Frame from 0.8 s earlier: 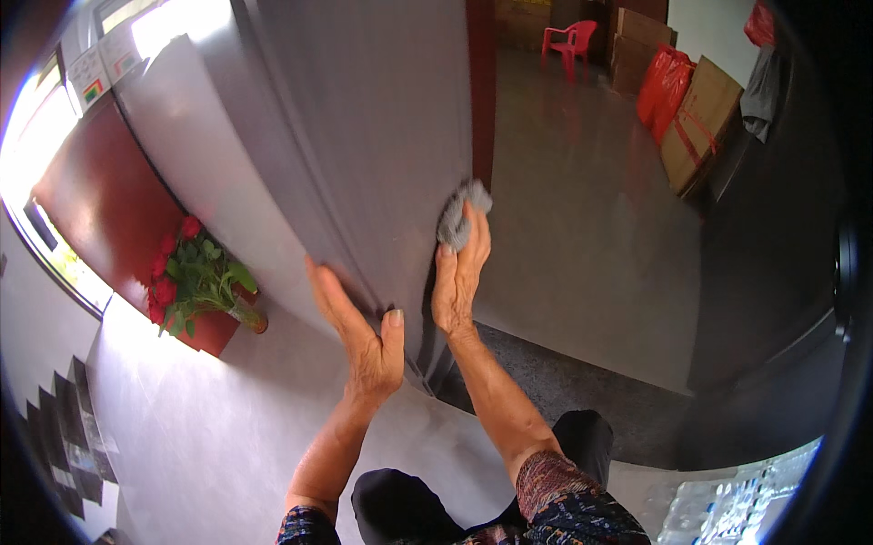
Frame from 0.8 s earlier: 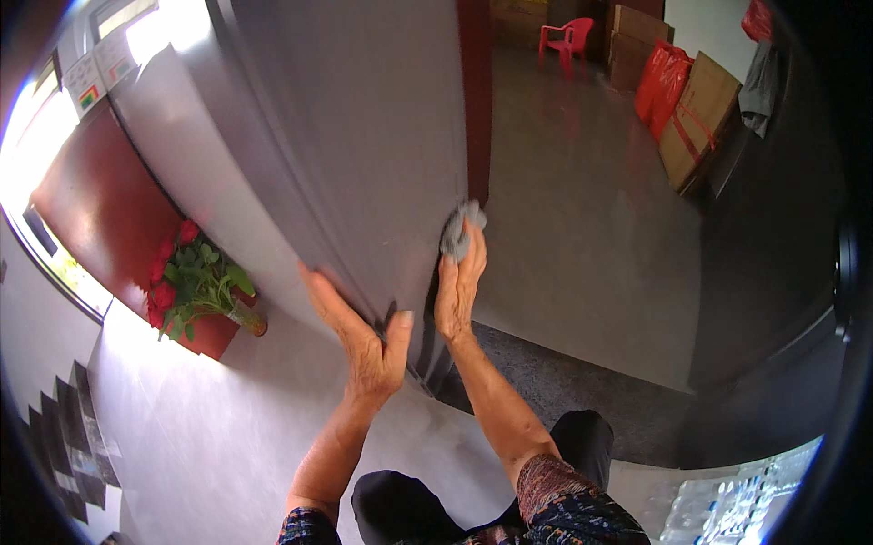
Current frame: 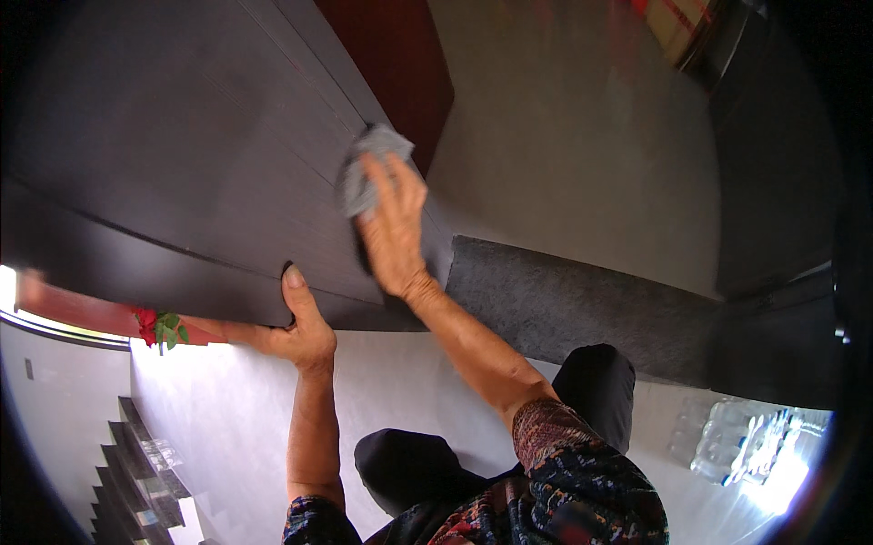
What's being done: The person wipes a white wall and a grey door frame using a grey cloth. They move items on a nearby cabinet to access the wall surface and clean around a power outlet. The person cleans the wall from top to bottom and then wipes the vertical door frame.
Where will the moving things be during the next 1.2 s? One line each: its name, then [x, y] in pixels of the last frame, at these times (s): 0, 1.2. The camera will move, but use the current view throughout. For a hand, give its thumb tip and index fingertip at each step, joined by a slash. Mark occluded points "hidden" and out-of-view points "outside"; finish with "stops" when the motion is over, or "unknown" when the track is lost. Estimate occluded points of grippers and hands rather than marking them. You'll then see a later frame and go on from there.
grey cloth: [371, 168] [333, 230]
left hand: [285, 270]/[183, 300] [296, 274]/[198, 278]
right hand: [361, 217]/[368, 163] [322, 282]/[337, 218]

